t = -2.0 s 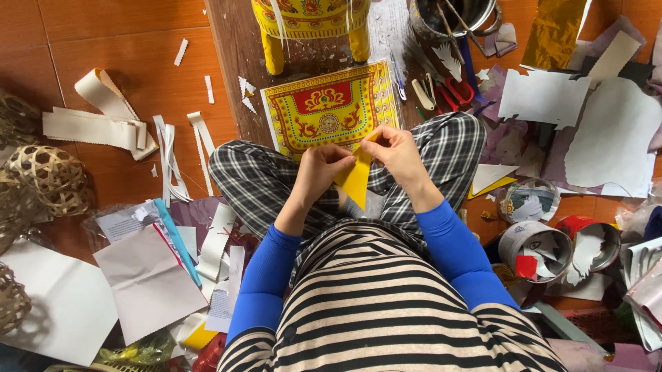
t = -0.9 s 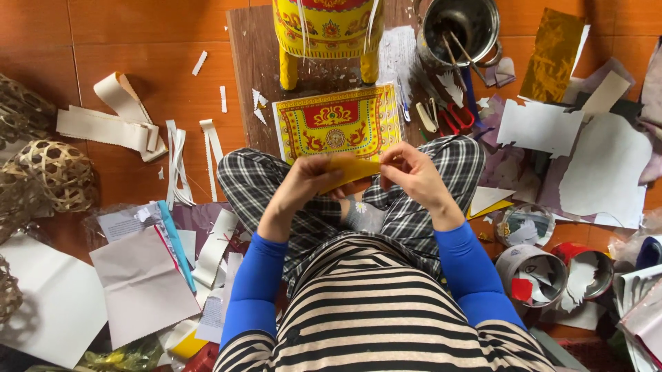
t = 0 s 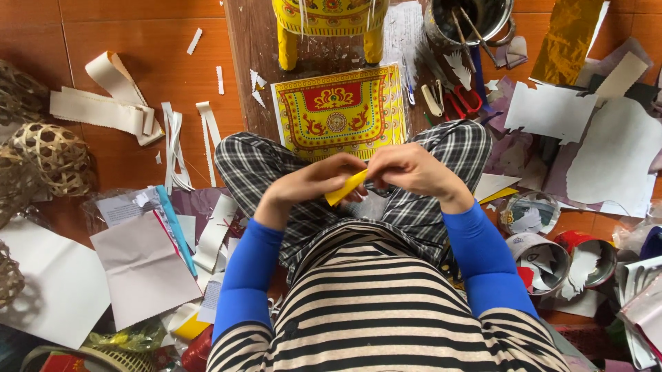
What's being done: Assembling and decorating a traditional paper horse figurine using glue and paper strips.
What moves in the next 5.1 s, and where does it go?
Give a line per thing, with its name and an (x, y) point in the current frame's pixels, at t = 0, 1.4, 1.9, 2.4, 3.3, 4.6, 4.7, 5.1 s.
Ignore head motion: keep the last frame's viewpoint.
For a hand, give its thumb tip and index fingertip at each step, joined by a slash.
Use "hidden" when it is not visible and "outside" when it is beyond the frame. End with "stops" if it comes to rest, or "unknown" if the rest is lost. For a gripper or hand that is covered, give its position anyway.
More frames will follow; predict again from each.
yellow folded paper ear: (346, 187) (370, 152) (360, 166) (360, 145) (351, 138) (351, 142) (349, 140) (352, 131)
left hand: (342, 190)/(365, 175) (364, 163)/(365, 176) (358, 162)/(369, 172) (353, 158)/(350, 129) (342, 148)/(338, 119) (345, 145)/(341, 124) (346, 145)/(339, 121) (351, 146)/(348, 117)
right hand: (382, 177)/(370, 175) (385, 133)/(384, 137) (365, 140)/(368, 147) (373, 125)/(366, 122) (361, 155)/(353, 149) (364, 152)/(361, 148) (362, 152)/(362, 146) (356, 158)/(352, 151)

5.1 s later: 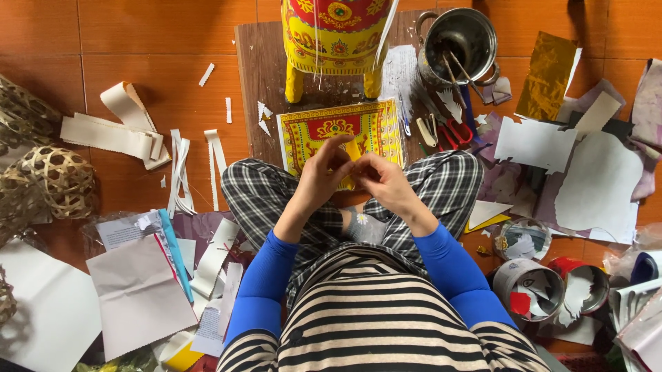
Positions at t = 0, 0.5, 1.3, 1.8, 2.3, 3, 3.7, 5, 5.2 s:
yellow folded paper ear: (353, 152) (360, 141) (358, 135) (384, 151) (393, 154) (331, 149) (336, 145) stops
yellow paper triangle with white back: (485, 212) (485, 212) (485, 212) (485, 212) (485, 212) (483, 198) (492, 218) (391, 167) (403, 170)
small cream stapler: (427, 129) (427, 129) (395, 126) (375, 167) (387, 167) (461, 202) (510, 225) (484, 186) (453, 193)
left hand: (352, 166)/(349, 139) (343, 160)/(350, 160) (342, 154)/(344, 152) (357, 163)/(361, 153) (357, 172)/(367, 157) (326, 164)/(318, 143) (336, 170)/(331, 160) (388, 172)/(390, 174) (396, 176)/(399, 175)
right hand: (357, 178)/(352, 171) (361, 161)/(366, 151) (394, 133)/(397, 127) (370, 170)/(363, 160) (376, 164)/(366, 162) (476, 200)/(481, 206) (490, 227)/(509, 215) (462, 173)/(463, 172) (433, 183)/(440, 173)

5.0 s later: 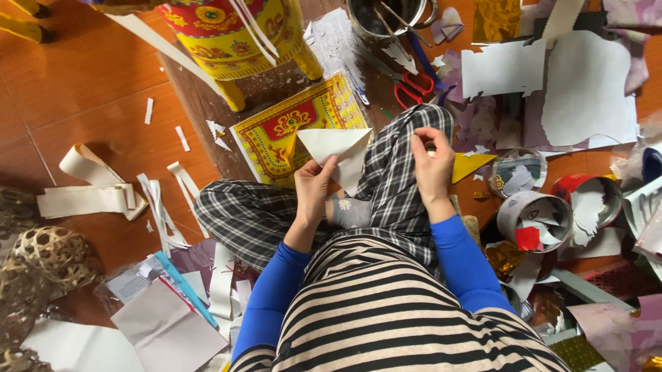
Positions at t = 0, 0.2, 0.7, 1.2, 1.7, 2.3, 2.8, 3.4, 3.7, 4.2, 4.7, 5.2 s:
yellow paper triangle with white back: (337, 153) (347, 153) (334, 149) (348, 157) (334, 185) (325, 197) (321, 203) (323, 194) (324, 193) (327, 193) (335, 178) (326, 170)
small cream stapler: (428, 146) (391, 163) (389, 171) (420, 185) (384, 185) hidden hidden (364, 188) (360, 187) (357, 187) (361, 179) (366, 171)
left hand: (335, 159)/(339, 159) (343, 161)/(348, 158) (333, 157)/(336, 155) (339, 162)/(344, 160) (319, 181)/(326, 169) (315, 186)/(322, 181) (331, 180)/(332, 181) (327, 172)/(326, 171) (326, 170)/(326, 167) (328, 168)/(328, 166) (320, 179)/(319, 180) (296, 167)/(298, 165)
right hand: (408, 138)/(408, 137) (376, 158)/(380, 146) (377, 166)/(380, 162) (400, 157)/(394, 145) (368, 165)/(366, 161) (363, 175)/(351, 174) (352, 177)/(340, 178) (338, 170)/(331, 162) (335, 165)/(331, 163) (336, 159)/(330, 158) (343, 153)/(341, 152) (347, 140)/(346, 139)

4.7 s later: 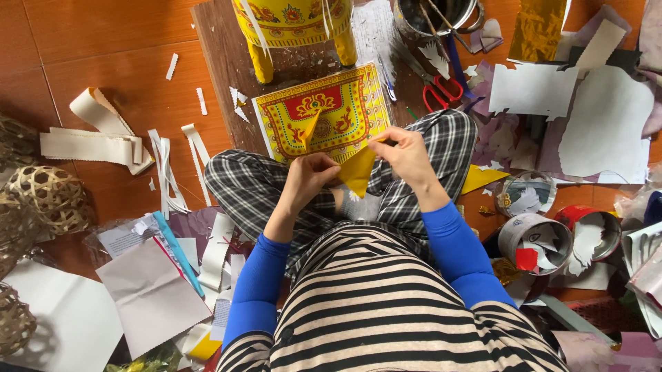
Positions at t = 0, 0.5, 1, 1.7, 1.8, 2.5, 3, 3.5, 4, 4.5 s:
yellow paper triangle with white back: (357, 170) (352, 161) (338, 176) (352, 168) (352, 164) (353, 158) (357, 154) (376, 141) (340, 133) (333, 134)
small cream stapler: (383, 176) (390, 168) (390, 183) (382, 180) (381, 180) (374, 178) (371, 172) (403, 151) hidden hidden
left hand: (339, 168)/(337, 169) (320, 153)/(321, 151) (324, 176)/(336, 164) (354, 176)/(356, 182) (355, 173)/(357, 178) (354, 166)/(357, 172) (354, 162)/(357, 175) (347, 173)/(352, 178) (329, 141)/(330, 130) (326, 145)/(318, 127)
right hand: (369, 146)/(367, 144) (378, 134)/(377, 133) (372, 161)/(368, 157) (365, 162)/(353, 150) (361, 161)/(351, 146) (360, 147)/(355, 146) (365, 139)/(359, 141) (387, 120)/(387, 124) (345, 160)/(344, 156) (356, 156)/(337, 143)

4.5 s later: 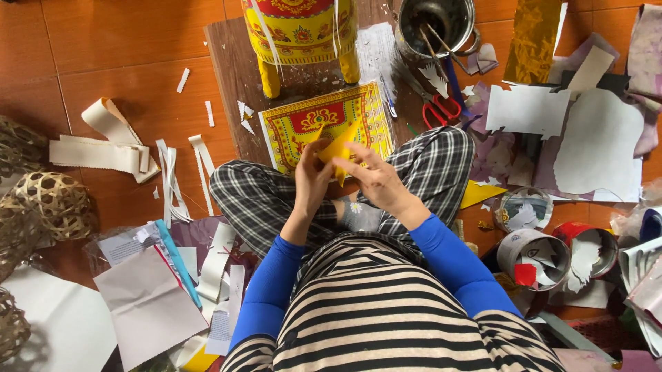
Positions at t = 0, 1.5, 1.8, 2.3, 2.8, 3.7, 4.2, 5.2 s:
yellow paper triangle with white back: (338, 148) (347, 148) (354, 146) (345, 138) (362, 159) (316, 156) (329, 162) (333, 153)
small cream stapler: hidden hidden hidden (368, 173) (346, 172) (408, 112) (411, 128) (411, 128)
thin wooden glue stick: (430, 51) (430, 51) (430, 51) (430, 51) (430, 51) (430, 51) (451, 31) (377, 157)
left hand: (331, 158)/(324, 141) (343, 163)/(341, 142) (344, 166)/(349, 164) (330, 153)/(334, 154) (341, 167)/(340, 161) (324, 165)/(327, 166) (329, 166)/(333, 164) (335, 162)/(335, 148)
right hand: (360, 170)/(342, 157) (352, 174)/(345, 167) (351, 165)/(357, 149) (383, 150)/(370, 145) (350, 171)/(347, 166) (405, 109)/(416, 104) (449, 59)/(447, 59) (417, 162)/(412, 156)

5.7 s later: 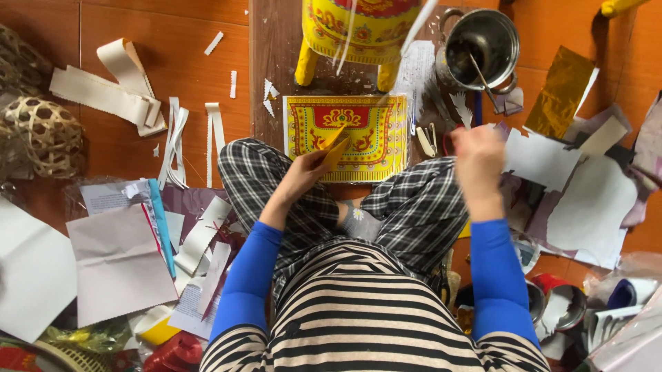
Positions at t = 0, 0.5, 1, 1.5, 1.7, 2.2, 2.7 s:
yellow paper triangle with white back: (334, 156) (320, 168) (317, 177) (315, 174) (306, 156) (315, 140) (324, 136)
thin wooden glue stick: (451, 122) hidden hidden hidden hidden (470, 81) (470, 81)
small serrated paper cutout: (270, 90) (270, 90) (255, 92) (269, 105) (292, 111) hidden hidden
left hand: (329, 164)/(331, 152) (305, 174)/(317, 162) (299, 180)/(316, 171) (299, 178)/(316, 170) (293, 169)/(307, 157) (303, 153)/(315, 134) (312, 147)/(323, 135)
right hand: (462, 137)/(460, 137) (387, 102)/(389, 102) (267, 95)/(261, 90) (279, 106)/(278, 104) (299, 117)/(293, 114) (324, 138)/(318, 122) (337, 135)/(330, 122)

